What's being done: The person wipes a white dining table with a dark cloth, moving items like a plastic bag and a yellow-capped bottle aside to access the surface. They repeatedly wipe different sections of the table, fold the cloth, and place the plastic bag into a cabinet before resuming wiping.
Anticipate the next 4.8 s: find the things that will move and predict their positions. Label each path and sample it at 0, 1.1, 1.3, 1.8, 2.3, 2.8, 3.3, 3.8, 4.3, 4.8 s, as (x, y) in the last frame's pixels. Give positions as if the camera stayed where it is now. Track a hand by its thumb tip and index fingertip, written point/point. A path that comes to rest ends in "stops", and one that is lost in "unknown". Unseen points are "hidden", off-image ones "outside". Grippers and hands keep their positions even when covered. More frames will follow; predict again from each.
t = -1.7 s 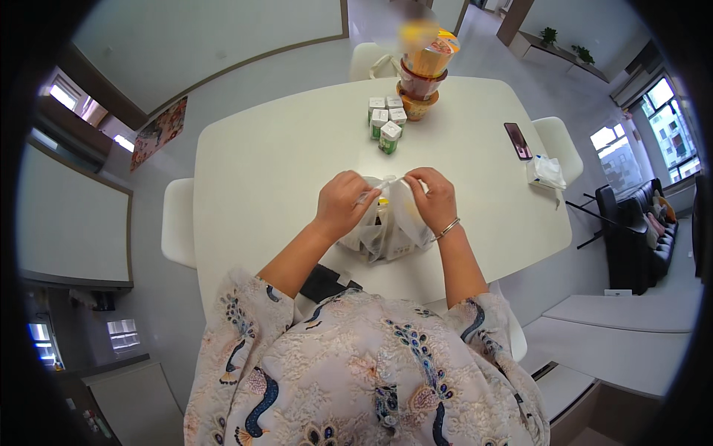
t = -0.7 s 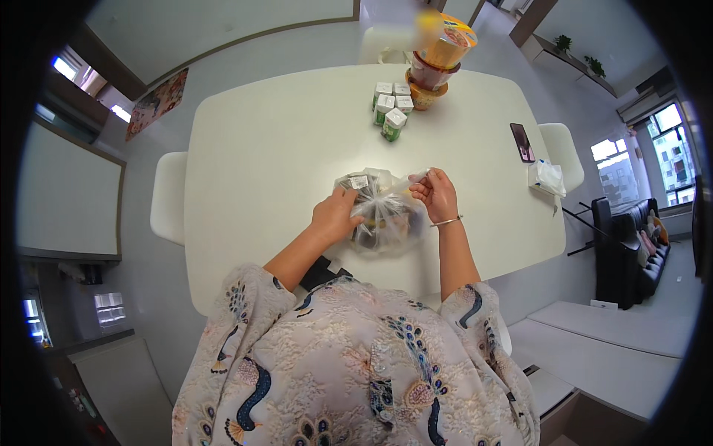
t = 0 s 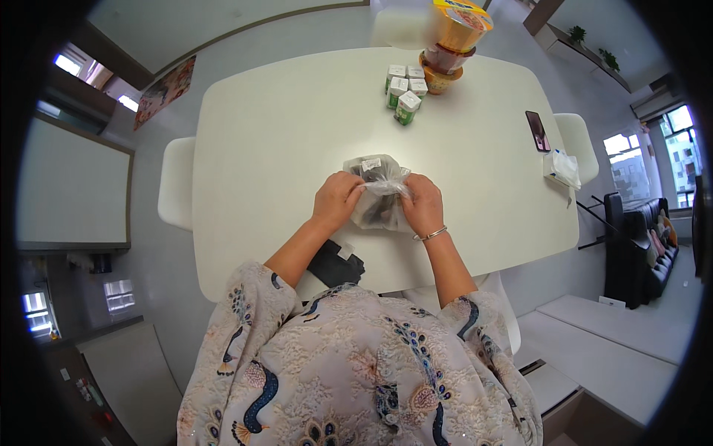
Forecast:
translucent plastic bag of trash: (378, 195) (371, 202) (384, 213) (258, 155) (243, 160) stops
dark gray cloth: (335, 265) (335, 265) (335, 265) (335, 265) (336, 257) (350, 206) (322, 186) (367, 140) (365, 201) (360, 270)
left hand: (362, 190)/(361, 183) (377, 220)/(389, 206) (365, 197)/(370, 190) (238, 152)/(238, 145) (321, 273)/(332, 256) (336, 228)/(342, 203) (316, 209)/(313, 185) (355, 161)/(357, 143) (350, 227)/(355, 203) (344, 294)/(352, 270)
right hand: (403, 193)/(404, 183) (390, 231)/(397, 213) (391, 240)/(405, 218) (366, 256)/(383, 236) (333, 286)/(336, 263) (348, 230)/(352, 207) (324, 210)/(323, 187) (368, 164)/(367, 145) (369, 223)/(366, 201) (363, 289)/(362, 267)

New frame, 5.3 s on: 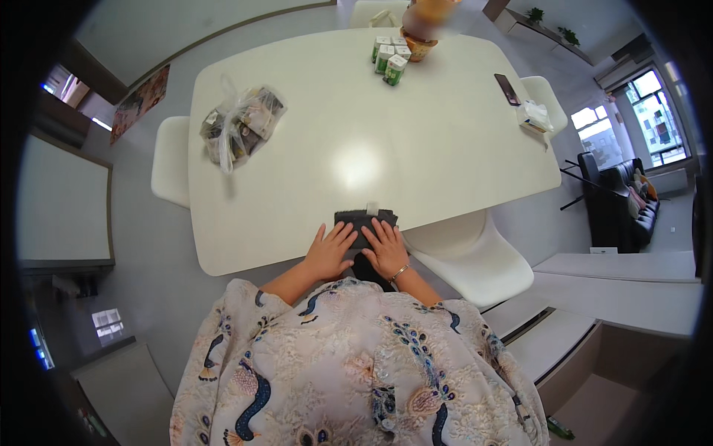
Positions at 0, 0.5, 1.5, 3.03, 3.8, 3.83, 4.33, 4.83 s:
dark gray cloth: (365, 227) (376, 152) (367, 229) (390, 144) (274, 239) (283, 235) (386, 180) (377, 208)
left hand: (350, 263)/(355, 233) (360, 177)/(364, 159) (353, 270)/(359, 238) (377, 177)/(379, 154) (287, 278)/(271, 251) (292, 276)/(277, 247) (371, 208)/(377, 187) (364, 246)/(369, 217)
right hand: (366, 250)/(365, 227) (377, 173)/(374, 155) (372, 249)/(369, 230) (393, 165)/(388, 146) (289, 256)/(278, 237) (295, 255)/(285, 234) (392, 198)/(386, 181) (387, 220)/(376, 207)

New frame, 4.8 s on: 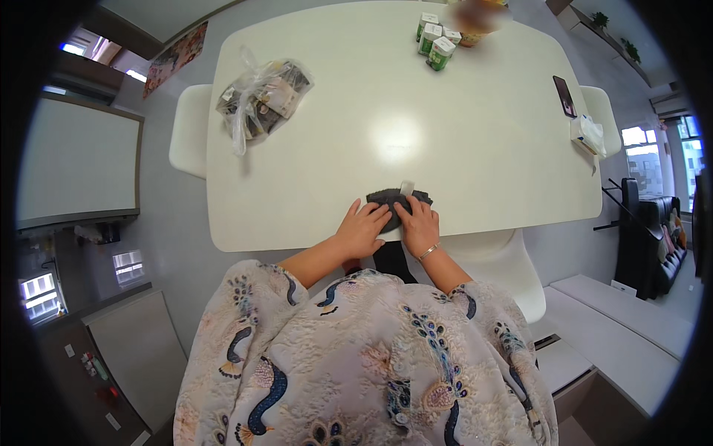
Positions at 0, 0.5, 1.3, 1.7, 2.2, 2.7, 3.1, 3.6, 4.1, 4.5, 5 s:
dark gray cloth: (397, 207) (403, 164) (391, 238) (391, 218) (390, 207) (389, 215) (392, 218) (391, 218) (390, 218) (399, 220) (400, 187)
left hand: (378, 243)/(388, 213) (387, 202)/(391, 170) (364, 242)/(374, 231) (373, 222)/(372, 200) (369, 211)/(370, 193) (372, 217)/(374, 201) (374, 218)/(375, 202) (374, 219)/(376, 203) (373, 220)/(374, 204) (377, 230)/(376, 213) (386, 214)/(381, 207)
right hand: (408, 219)/(398, 203) (410, 176)/(403, 163) (412, 240)/(406, 226) (400, 224)/(396, 206) (396, 212)/(394, 194) (396, 218)/(399, 192) (394, 221)/(401, 193) (386, 216)/(399, 189) (388, 220)/(400, 198) (405, 233)/(413, 212) (400, 196)/(401, 168)

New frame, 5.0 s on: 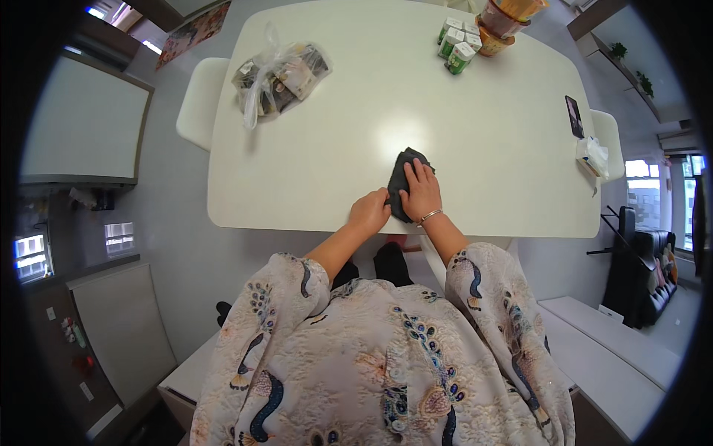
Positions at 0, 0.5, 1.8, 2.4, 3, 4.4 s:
dark gray cloth: (405, 183) (351, 247) (397, 224) (419, 131) (405, 166) (378, 199)
left hand: (388, 208)/(384, 200) (339, 255)/(335, 249) (374, 226)/(375, 211) (360, 135)/(364, 127) (373, 198)/(381, 177) (350, 221)/(353, 201)
right hand: (404, 191)/(408, 164) (356, 249)/(356, 238) (414, 239)/(400, 212) (475, 148)/(473, 136) (404, 196)/(407, 170) (381, 234)/(381, 221)

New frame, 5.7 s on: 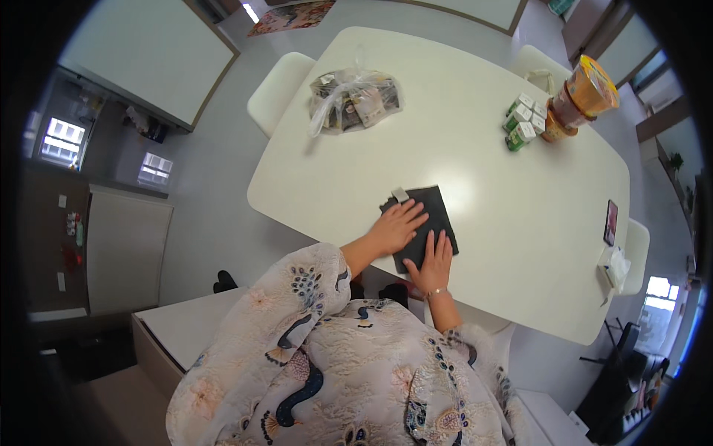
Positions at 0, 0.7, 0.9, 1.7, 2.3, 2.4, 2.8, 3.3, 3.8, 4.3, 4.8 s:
dark gray cloth: (421, 227) (389, 234) (413, 247) (441, 211) (540, 246) (547, 271) (474, 263) (428, 260) (466, 278) (520, 299) (537, 303)
left hand: (413, 234)/(425, 215) (364, 255)/(376, 232) (384, 266)/(401, 247) (380, 259)/(389, 243) (393, 261)/(403, 249) (395, 261)/(406, 250) (390, 264)/(404, 253) (408, 265)/(430, 254) (428, 275)/(447, 266) (418, 274)/(436, 267) (414, 270)/(427, 261)
right hand: (407, 261)/(432, 232) (375, 261)/(385, 236) (403, 272)/(414, 249) (421, 220)/(433, 197) (525, 248)/(542, 240) (534, 270)/(551, 265) (448, 267)/(471, 252) (411, 276)/(430, 258) (446, 286)/(474, 272) (503, 303)/(529, 299) (532, 296)/(555, 302)

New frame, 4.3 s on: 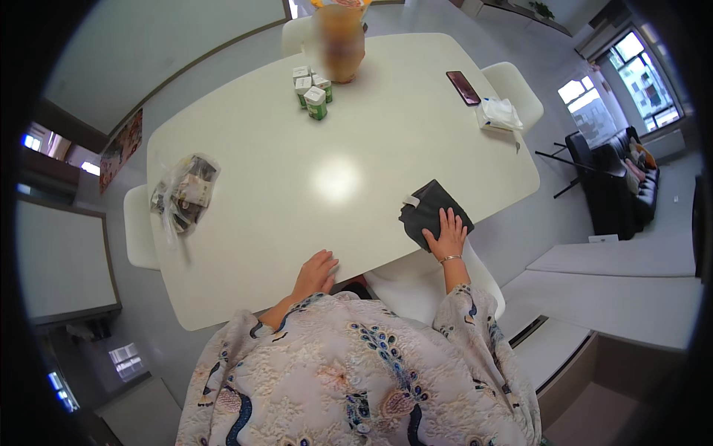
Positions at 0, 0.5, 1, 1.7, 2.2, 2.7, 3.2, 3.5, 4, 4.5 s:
dark gray cloth: (435, 216) (457, 204) (382, 145) (302, 208) (334, 253) (319, 212) (393, 201) (356, 231) (233, 284) (274, 273)
left hand: (330, 277)/(336, 261) (324, 278)/(327, 262) (310, 289)/(309, 275) (293, 284)/(289, 269) (328, 267)/(320, 240) (312, 234)/(303, 208) (379, 220)/(377, 193) (341, 253)/(338, 224) unknown
right hand: (424, 232)/(442, 209) (446, 203)/(471, 189) (372, 157)/(371, 133) (289, 227)/(285, 196) (340, 268)/(339, 237) (323, 221)/(323, 193) (394, 216)/(403, 190) (356, 249)/(366, 220) (243, 296)/(234, 270) (292, 292)/(282, 267)

